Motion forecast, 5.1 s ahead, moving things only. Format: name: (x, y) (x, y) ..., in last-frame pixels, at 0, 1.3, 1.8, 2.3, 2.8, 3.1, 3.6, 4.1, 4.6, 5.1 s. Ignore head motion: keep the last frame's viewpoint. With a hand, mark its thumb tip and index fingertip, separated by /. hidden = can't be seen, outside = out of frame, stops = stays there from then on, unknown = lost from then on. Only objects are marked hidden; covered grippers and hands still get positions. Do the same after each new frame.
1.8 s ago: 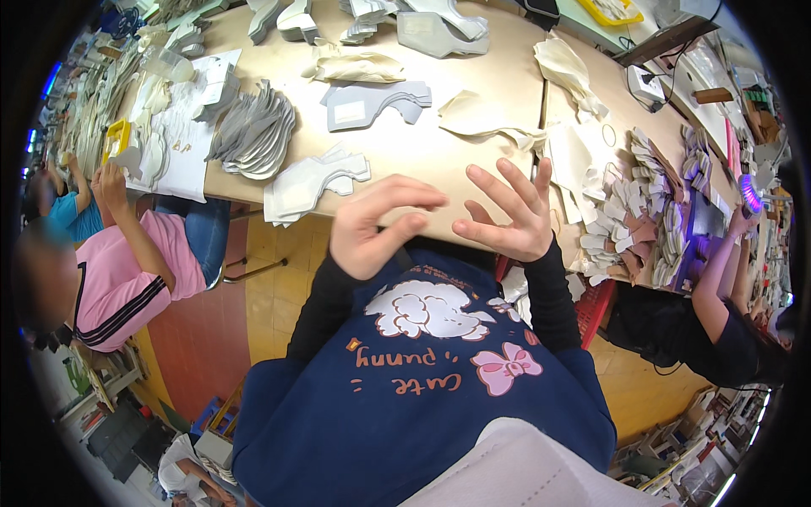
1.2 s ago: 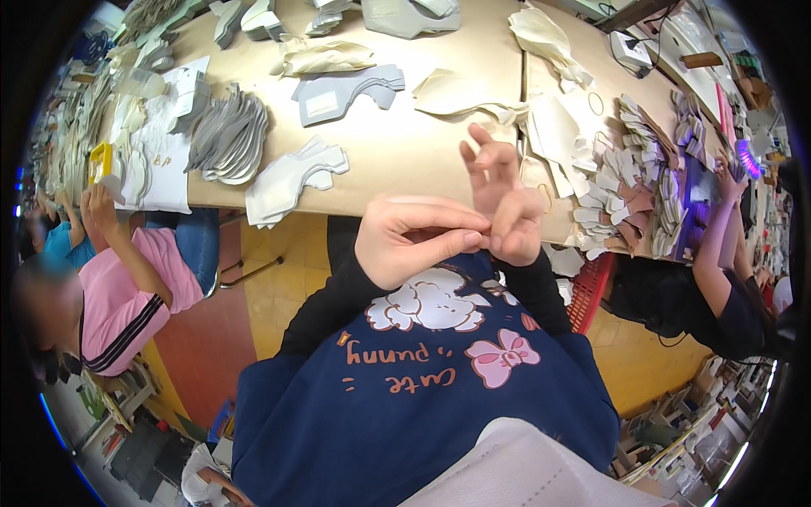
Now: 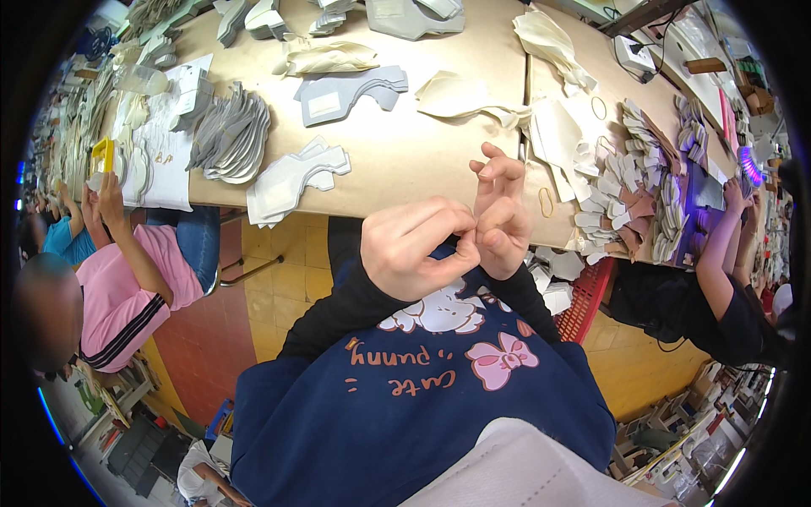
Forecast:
left hand: (465, 229)/(464, 227) (489, 219)/(498, 210) (482, 222)/(487, 217) (493, 226)/(501, 218) (489, 224)/(496, 219) (480, 226)/(484, 221) (495, 229)/(502, 219) (498, 231)/(505, 230) (492, 224)/(494, 222) (362, 133)/(357, 113)
right hand: (482, 242)/(474, 239) (539, 214)/(512, 235) (522, 224)/(502, 237) (556, 205)/(527, 228) (536, 220)/(510, 238) (518, 229)/(497, 240) (560, 196)/(539, 239) (533, 201)/(520, 248) (523, 197)/(507, 238) (539, 174)/(529, 175)

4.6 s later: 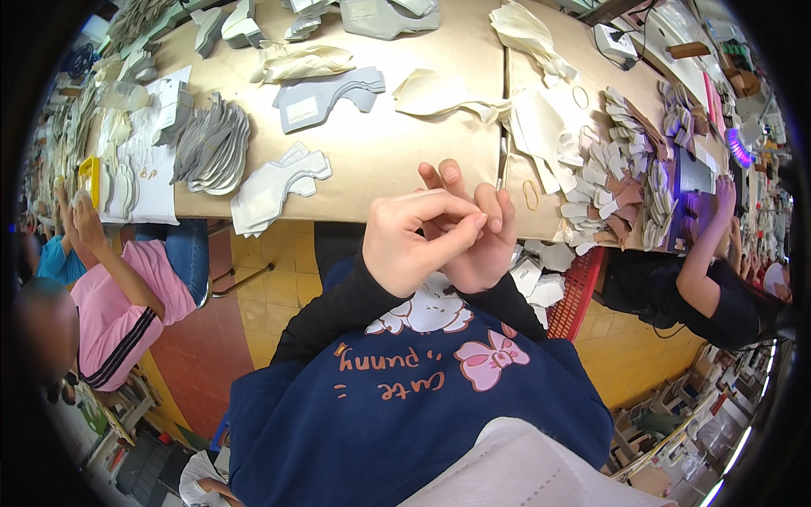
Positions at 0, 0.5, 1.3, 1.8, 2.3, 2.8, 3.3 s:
grey shoe panel: (316, 100) (316, 100) (362, 127) (412, 182) stops
left hand: (473, 221)/(475, 219) (342, 136)/(336, 117) (312, 137)/(323, 117) (376, 212)/(392, 195) (392, 160)/(398, 149) (397, 131)/(396, 115) (415, 123)/(411, 113)
right hand: (504, 192)/(489, 234) (521, 167)/(510, 169) (422, 203)/(419, 168) (464, 138)/(465, 129) (414, 118)/(426, 111) (417, 115)/(425, 114) (423, 106)/(429, 108)

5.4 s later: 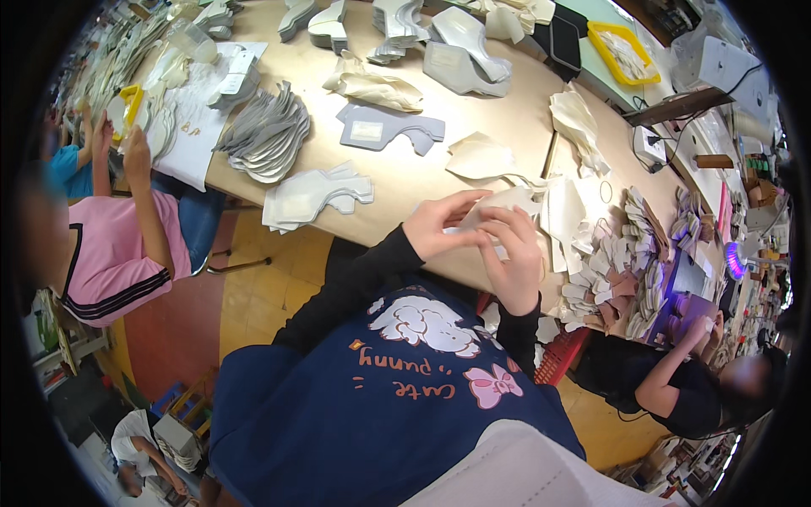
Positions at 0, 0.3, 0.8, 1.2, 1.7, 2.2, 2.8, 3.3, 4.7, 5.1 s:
thin cream backing sheet: (503, 207) (438, 226) (444, 225) (440, 224) (436, 223) (435, 223) (436, 223) (444, 224) (440, 223) (435, 220)
left hand: (478, 226)/(491, 197) (422, 215)/(435, 203) (394, 213)/(395, 204) (397, 226)/(397, 217) (402, 228)/(399, 220) (404, 229)/(415, 216) (402, 227)/(418, 207) (412, 231)/(417, 209) (462, 242)/(492, 236) (467, 243)/(492, 229)
right hand: (493, 240)/(497, 232) (453, 233)/(450, 215) (460, 230)/(457, 219) unknown

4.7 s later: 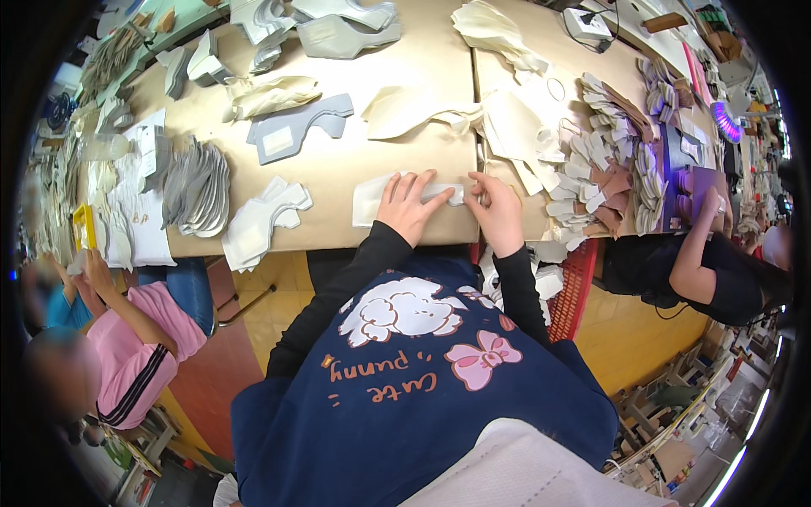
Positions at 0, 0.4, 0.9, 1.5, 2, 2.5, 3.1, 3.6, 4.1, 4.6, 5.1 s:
grey shoe panel: (390, 203) (390, 203) (390, 203) (390, 203) (318, 209) (262, 220) hidden hidden hidden hidden hidden
thin cream backing sheet: (390, 199) (383, 198) (389, 197) (389, 197) (318, 207) (274, 214) (264, 222) stops
grey shoe panel: (290, 131) (290, 131) (290, 131) (290, 131) (290, 131) (300, 129) (419, 127) (382, 187) (398, 185) (393, 192) (393, 192)
left hand: (423, 206)/(451, 188) (430, 205)/(449, 181) (385, 213)/(364, 171) (372, 207)/(363, 174) (292, 215)/(285, 200) (264, 223)/(254, 209) (321, 170)/(309, 144) (373, 214)/(375, 191) (375, 206)/(380, 187) (374, 143)/(363, 115) (376, 150)/(374, 124)
right hand: (469, 203)/(471, 177) (450, 223)/(460, 186) (415, 226)/(412, 183) (392, 248)/(378, 206) (387, 168)/(374, 148) (298, 149)/(290, 128) (439, 150)/(435, 121) (389, 198)/(380, 182) (388, 142)/(396, 128) (383, 143)/(392, 130) (383, 131)/(392, 128)

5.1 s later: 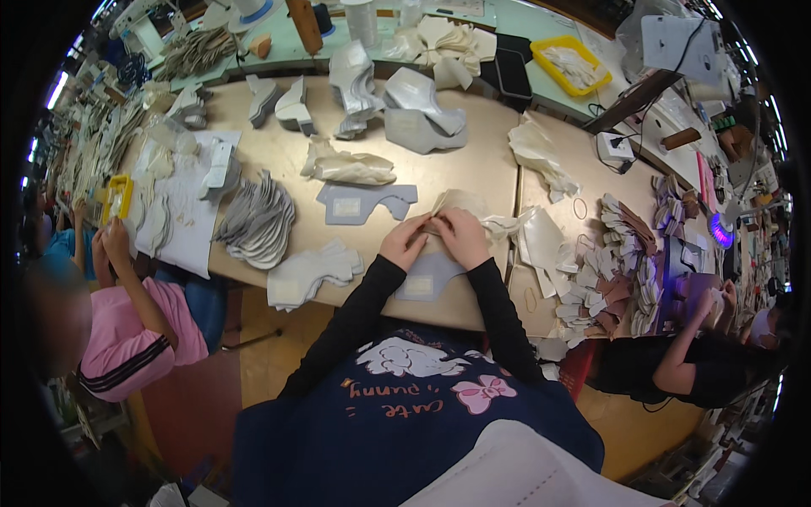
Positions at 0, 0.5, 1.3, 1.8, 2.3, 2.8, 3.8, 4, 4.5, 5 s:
thin cream backing sheet: (461, 207) (461, 207) (458, 205) (458, 206) (560, 240) (459, 248) (422, 281) stops
left hand: (424, 237)/(427, 214) (425, 238)/(431, 216) (425, 239)/(432, 220) (427, 238)/(434, 217) (427, 236)/(434, 216) (435, 269)/(439, 244) (392, 295)/(390, 306) (396, 294)/(391, 308) stops
right hand: (434, 223)/(441, 221) (440, 214)/(442, 218) (449, 210)/(445, 214) (455, 209)/(450, 218) (598, 252)/(588, 245) (456, 263)/(455, 260) (434, 278)/(428, 270) stops

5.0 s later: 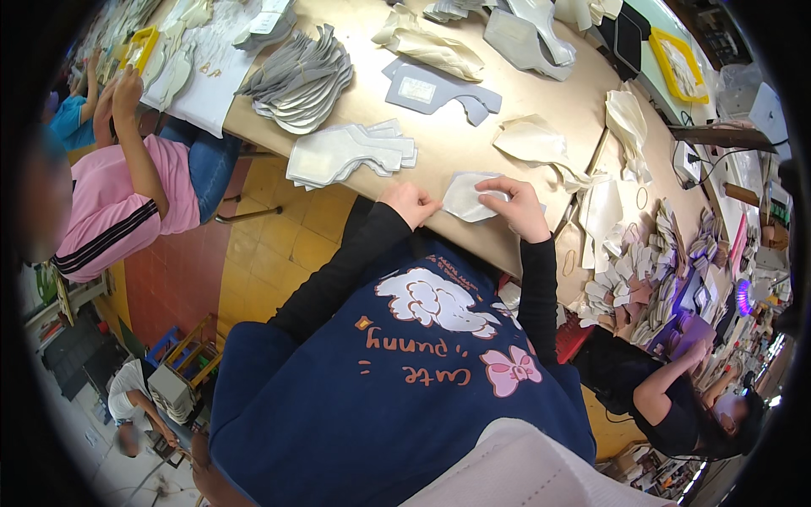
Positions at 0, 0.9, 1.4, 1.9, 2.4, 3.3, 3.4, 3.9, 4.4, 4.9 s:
thin cream backing sheet: (474, 198) (474, 196) (482, 194) (487, 187) (470, 183) (476, 186) (474, 187) (474, 187) (474, 187) (469, 197)
left hand: (439, 204)/(425, 214) (436, 206)/(452, 183) (448, 206)/(455, 188) (483, 217)/(505, 196) (478, 209)/(501, 202) (495, 220)/(513, 204) (481, 203)/(499, 180) (449, 182)/(464, 144) (450, 177)/(467, 149) (442, 206)/(451, 174)
right hand: (484, 200)/(479, 190) (482, 196)/(477, 186) (511, 200)/(514, 173) (527, 210)/(532, 182) (523, 223)/(528, 204) (508, 245)/(525, 221) (499, 236)/(518, 210) (459, 209)/(481, 170) (449, 224)/(463, 187) (491, 206)/(495, 184)

